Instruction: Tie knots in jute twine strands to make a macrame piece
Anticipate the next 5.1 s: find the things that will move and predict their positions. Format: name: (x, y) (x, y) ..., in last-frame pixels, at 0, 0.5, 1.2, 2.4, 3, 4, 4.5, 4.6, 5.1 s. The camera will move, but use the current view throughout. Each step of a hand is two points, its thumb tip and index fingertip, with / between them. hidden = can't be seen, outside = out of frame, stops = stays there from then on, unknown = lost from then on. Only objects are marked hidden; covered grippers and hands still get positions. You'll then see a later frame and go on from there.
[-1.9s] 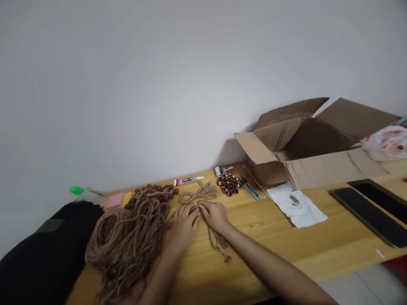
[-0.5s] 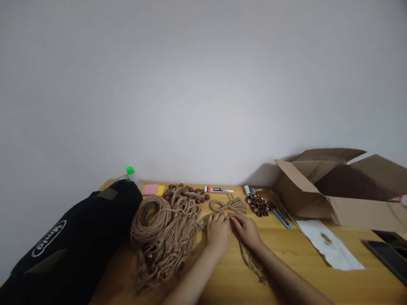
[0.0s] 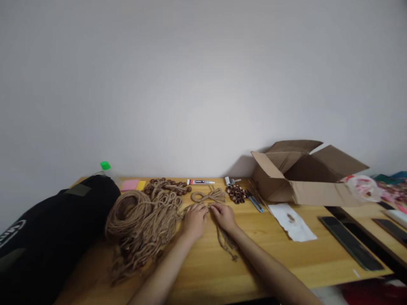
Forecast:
knotted bunch of jute twine strands: (221, 231) (219, 230) (221, 229) (225, 218) (224, 218) (230, 212) stops
left hand: (205, 214)/(210, 210) (204, 213)/(209, 208) (210, 213)/(211, 209) (213, 200)/(214, 201) (214, 200)/(215, 202) (217, 201)/(217, 204) stops
right hand: (212, 206)/(208, 206) (214, 206)/(208, 208) (214, 205)/(209, 206) (215, 198)/(210, 198) (214, 199)/(210, 199) (218, 198)/(215, 203) stops

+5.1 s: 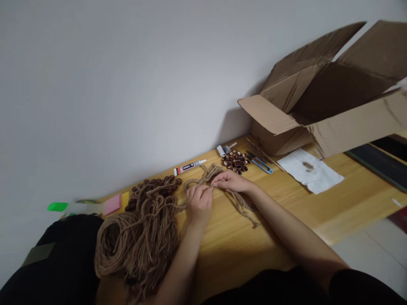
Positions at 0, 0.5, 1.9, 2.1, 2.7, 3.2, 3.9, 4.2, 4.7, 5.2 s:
knotted bunch of jute twine strands: (232, 195) (233, 195) (234, 196) (233, 196) (231, 196) (234, 194) (236, 196) (235, 195) (232, 188) (233, 185)

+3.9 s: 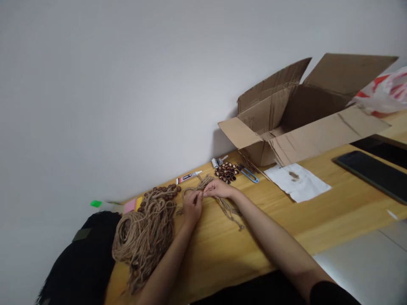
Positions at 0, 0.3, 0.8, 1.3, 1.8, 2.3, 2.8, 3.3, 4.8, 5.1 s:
knotted bunch of jute twine strands: (222, 202) (221, 201) (218, 194) (220, 192) (218, 191) (216, 191) (215, 193) (214, 193) (217, 196) (216, 196)

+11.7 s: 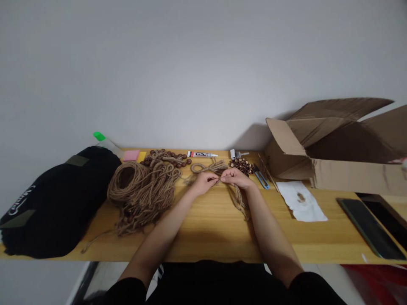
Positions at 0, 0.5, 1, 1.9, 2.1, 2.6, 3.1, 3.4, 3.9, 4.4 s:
left hand: (217, 180)/(220, 183) (218, 181)/(221, 183) (215, 178)/(216, 174) (217, 181)/(222, 177) (217, 181)/(221, 173) (217, 179)/(218, 177) (220, 185)/(226, 179) (220, 184)/(224, 179) (221, 183)/(220, 185) (209, 174)/(210, 175)
right hand: (220, 180)/(222, 182) (221, 181)/(222, 182) (224, 175)/(225, 178) (226, 173)/(226, 176) (224, 173)/(226, 176) (222, 174)/(223, 177) (224, 171)/(225, 174) stops

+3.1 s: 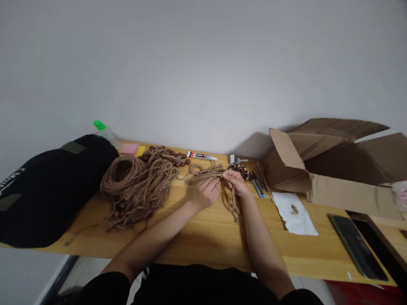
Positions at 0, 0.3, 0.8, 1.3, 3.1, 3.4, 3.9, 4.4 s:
left hand: (218, 189)/(224, 184) (217, 188)/(222, 184) (218, 187)/(217, 189) (207, 177)/(208, 177) unknown
right hand: (223, 175)/(224, 178) (224, 174)/(224, 178) (222, 176)/(222, 179) (222, 175)/(223, 179) (216, 179)/(217, 182) (216, 178)/(216, 180) (217, 176)/(218, 179) (221, 177)/(221, 180)

